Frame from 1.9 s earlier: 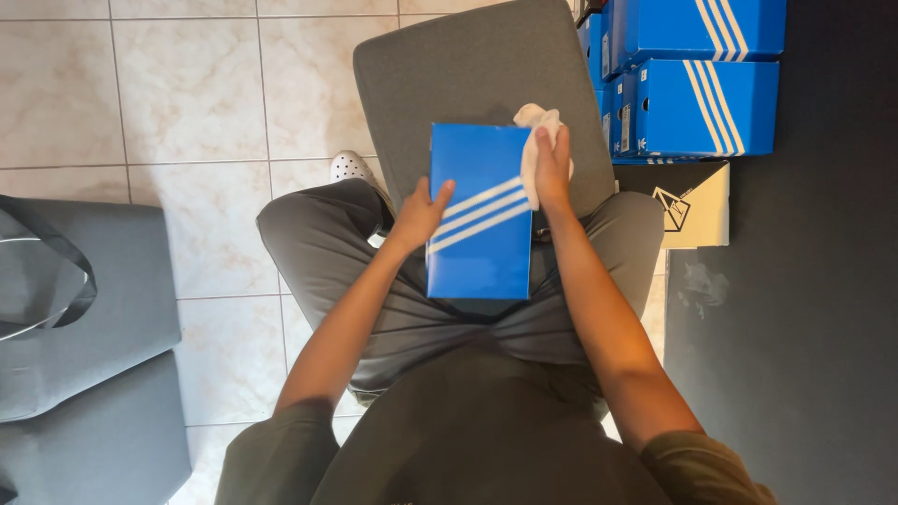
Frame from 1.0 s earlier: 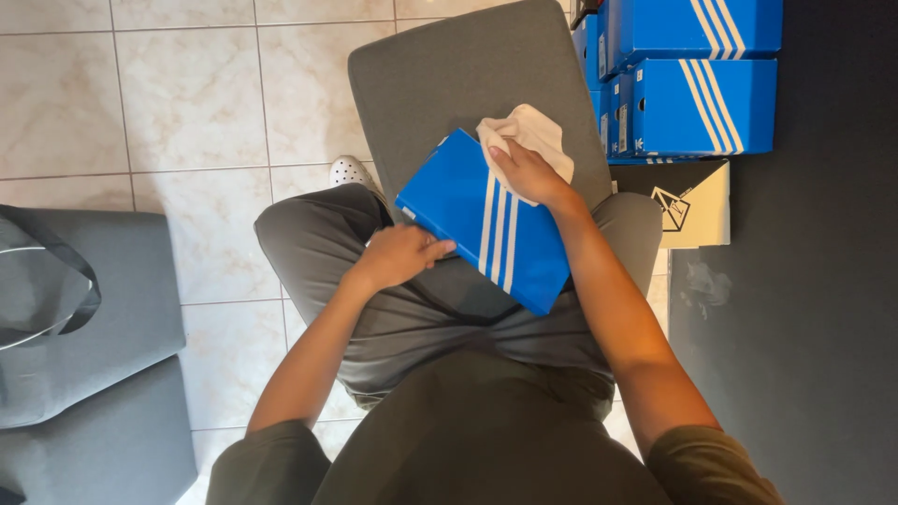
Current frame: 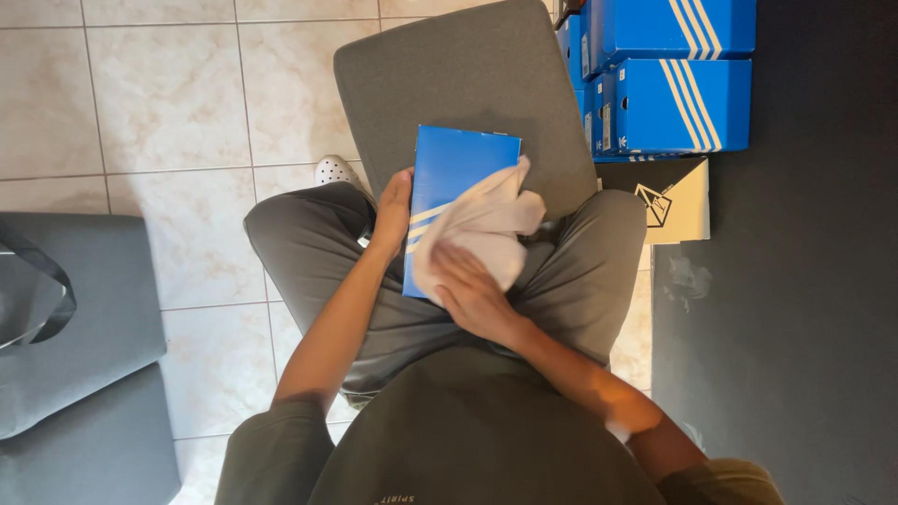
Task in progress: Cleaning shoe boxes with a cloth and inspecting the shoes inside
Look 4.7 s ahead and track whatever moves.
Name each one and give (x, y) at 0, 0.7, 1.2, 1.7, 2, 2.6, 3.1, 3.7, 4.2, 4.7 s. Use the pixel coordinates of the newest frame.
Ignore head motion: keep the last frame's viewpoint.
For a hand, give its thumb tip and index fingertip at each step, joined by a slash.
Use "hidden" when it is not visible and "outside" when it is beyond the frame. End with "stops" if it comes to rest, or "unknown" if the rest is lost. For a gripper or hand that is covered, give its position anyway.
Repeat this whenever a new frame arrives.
blue Adidas shoe box: (462, 210) (464, 217) (462, 215) (463, 215) (462, 213) (460, 212) (462, 216) (461, 216) (463, 213) (488, 148)
beige cleaning cloth: (477, 234) (454, 208) (450, 245) (462, 250) (462, 251) (458, 252) (460, 254) (448, 232) (505, 186) (577, 269)
left hand: (405, 173)/(418, 170) (399, 168)/(411, 168) (400, 173)/(412, 170) (399, 176)/(418, 175) (399, 174)/(419, 174) (398, 173)/(417, 174) (399, 174)/(420, 175) (397, 172)/(405, 169) (427, 179)/(419, 171) (555, 147)/(556, 129)
right hand: (438, 283)/(430, 265) (426, 229)/(410, 189) (423, 275)/(408, 237) (433, 279)/(419, 243) (433, 280)/(421, 244) (436, 275)/(429, 236) (440, 290)/(448, 250) (421, 271)/(409, 234) (495, 208)/(501, 167) (588, 249)/(584, 232)

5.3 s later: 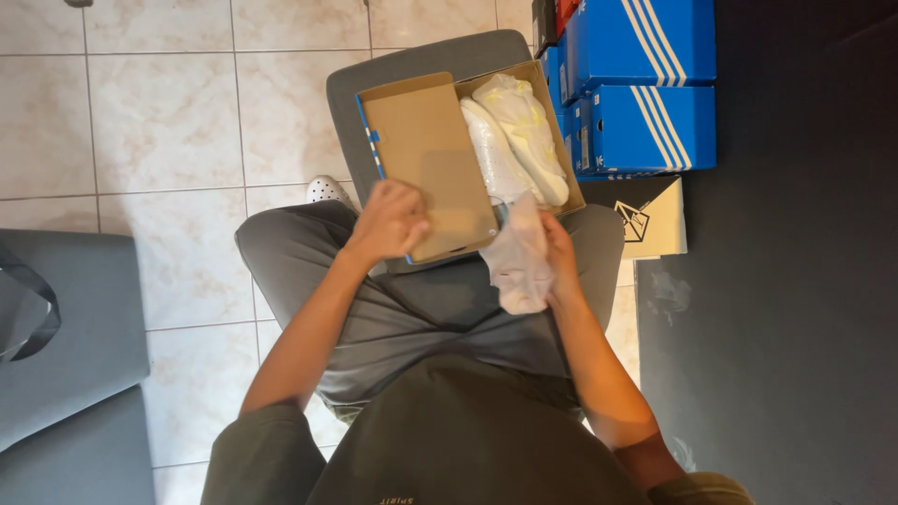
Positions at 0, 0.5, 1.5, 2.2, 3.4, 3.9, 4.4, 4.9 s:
blue Adidas shoe box: (467, 160) (466, 160) (474, 182) (479, 182) (471, 190) (472, 195) (471, 202) (472, 203)
beige cleaning cloth: (519, 258) (425, 208) (430, 160) (424, 219) (448, 155) (417, 249) (417, 255) (446, 259)
left hand: (433, 225)/(422, 224) (374, 167)/(369, 147) (374, 166)/(389, 154) (373, 165)/(391, 152) (382, 170)/(388, 174) (375, 172)/(388, 157) stops
right hand: (532, 229)/(526, 216) (405, 216)/(386, 188) (394, 183)/(396, 144) (414, 247)/(391, 222) (425, 168)/(425, 129) (401, 279)/(386, 266) (387, 301)/(372, 274) (439, 300)/(424, 288)

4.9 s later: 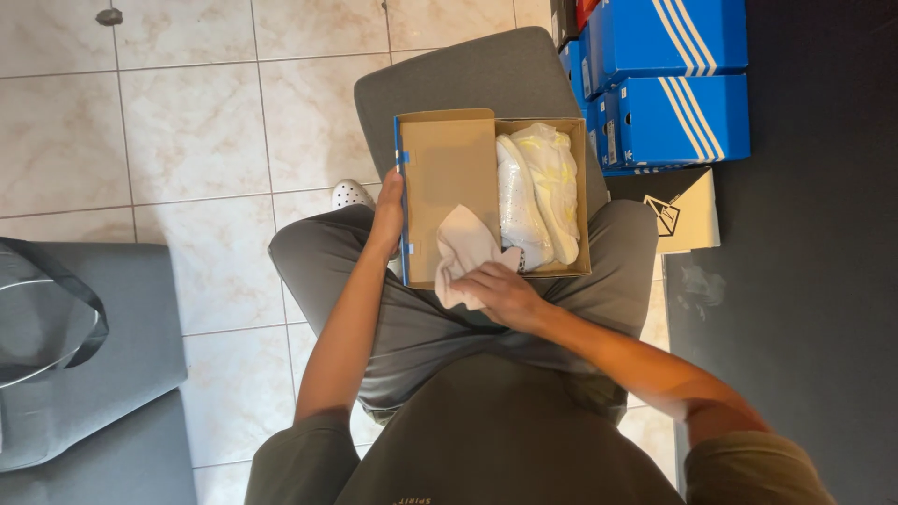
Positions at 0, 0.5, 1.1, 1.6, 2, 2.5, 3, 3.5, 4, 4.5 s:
beige cleaning cloth: (470, 255) (435, 253) (464, 256) (465, 258) (465, 258) (430, 263) (470, 264) (467, 190) (429, 199) (427, 183)
right hand: (464, 297)/(449, 286) (415, 293)/(411, 282) (446, 296)/(451, 285) (450, 300)/(458, 285) (451, 299)/(459, 286) (411, 297)/(401, 280) (461, 316)/(458, 278) (455, 196)/(459, 158) (411, 220)/(395, 180) (417, 192)/(405, 173)

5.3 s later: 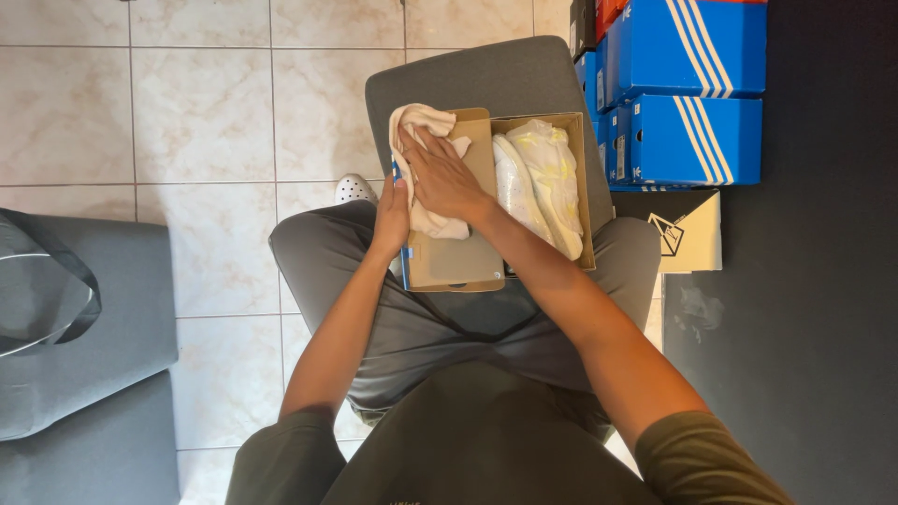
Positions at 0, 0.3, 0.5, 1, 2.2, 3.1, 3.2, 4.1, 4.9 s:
blue Adidas shoe box: (494, 198) (493, 199) (491, 199) (499, 203) (545, 190) (523, 197) (526, 189) (502, 204) (496, 209)
beige cleaning cloth: (428, 168) (450, 166) (496, 180) (445, 181) (528, 211) (597, 230) (591, 208) (531, 259) (570, 222)
left hand: (399, 174)/(405, 164) (397, 175)/(405, 165) (397, 176)/(404, 165) (402, 177)/(412, 163) (480, 218)/(484, 204) (454, 199)/(444, 188) (474, 213)/(444, 180) (486, 212)/(465, 170) (435, 193)/(405, 167)
right hand: (424, 182)/(407, 160) (446, 179)/(430, 141) (478, 196)/(478, 151) (417, 187)/(406, 139) (493, 248)/(494, 212) (604, 198)/(600, 208) (607, 177)/(600, 184) (531, 237)/(538, 234) (577, 211)/(580, 231)

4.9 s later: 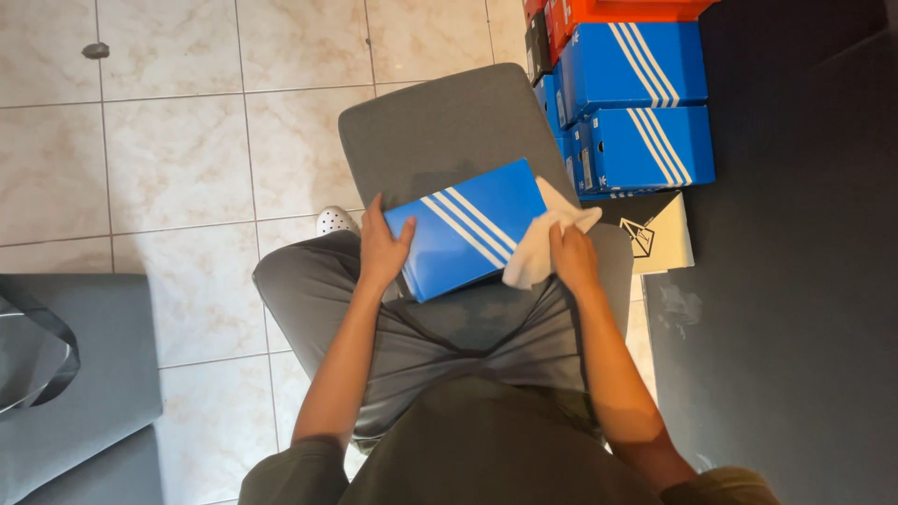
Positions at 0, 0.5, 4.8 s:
blue Adidas shoe box: (473, 229) (481, 222) outside
beige cleaning cloth: (546, 236) (520, 186) outside
left hand: (411, 218)/(379, 194) (429, 216)/(387, 185) unknown
right hand: (551, 225)/(556, 243) (489, 148)/(505, 159) outside

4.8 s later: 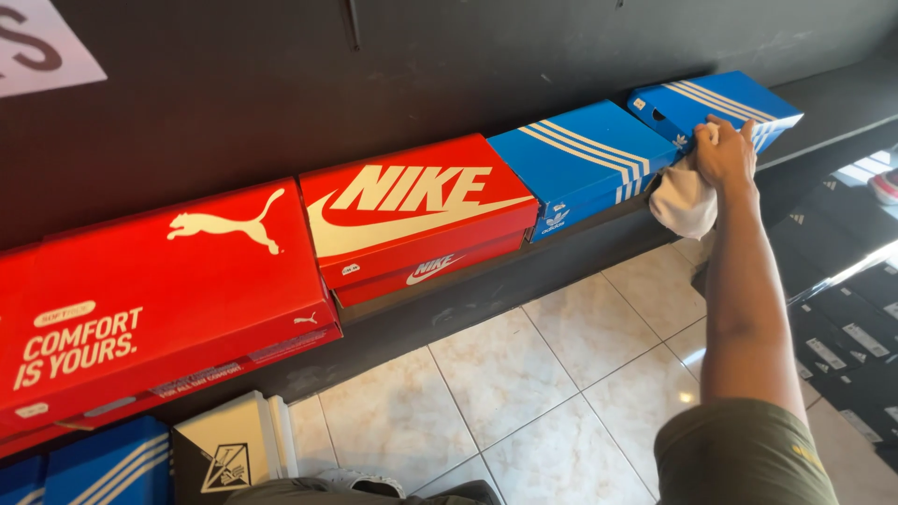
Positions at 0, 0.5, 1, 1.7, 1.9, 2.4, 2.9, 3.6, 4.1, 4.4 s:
beige cleaning cloth: (685, 196) (538, 326) outside outside outside outside outside outside outside outside
blue Adidas shoe box: (105, 470) (105, 470) (105, 470) (80, 347) (84, 344) (85, 361) (103, 339) (70, 337) (11, 398) outside
right hand: (701, 124)/(709, 115) (540, 159)/(539, 134) (313, 458)/(299, 464) (84, 436)/(70, 396) (98, 428)/(71, 393) (151, 434)/(112, 414) (119, 399)/(121, 394) (91, 402)/(101, 396) (24, 399)/(32, 375) outside

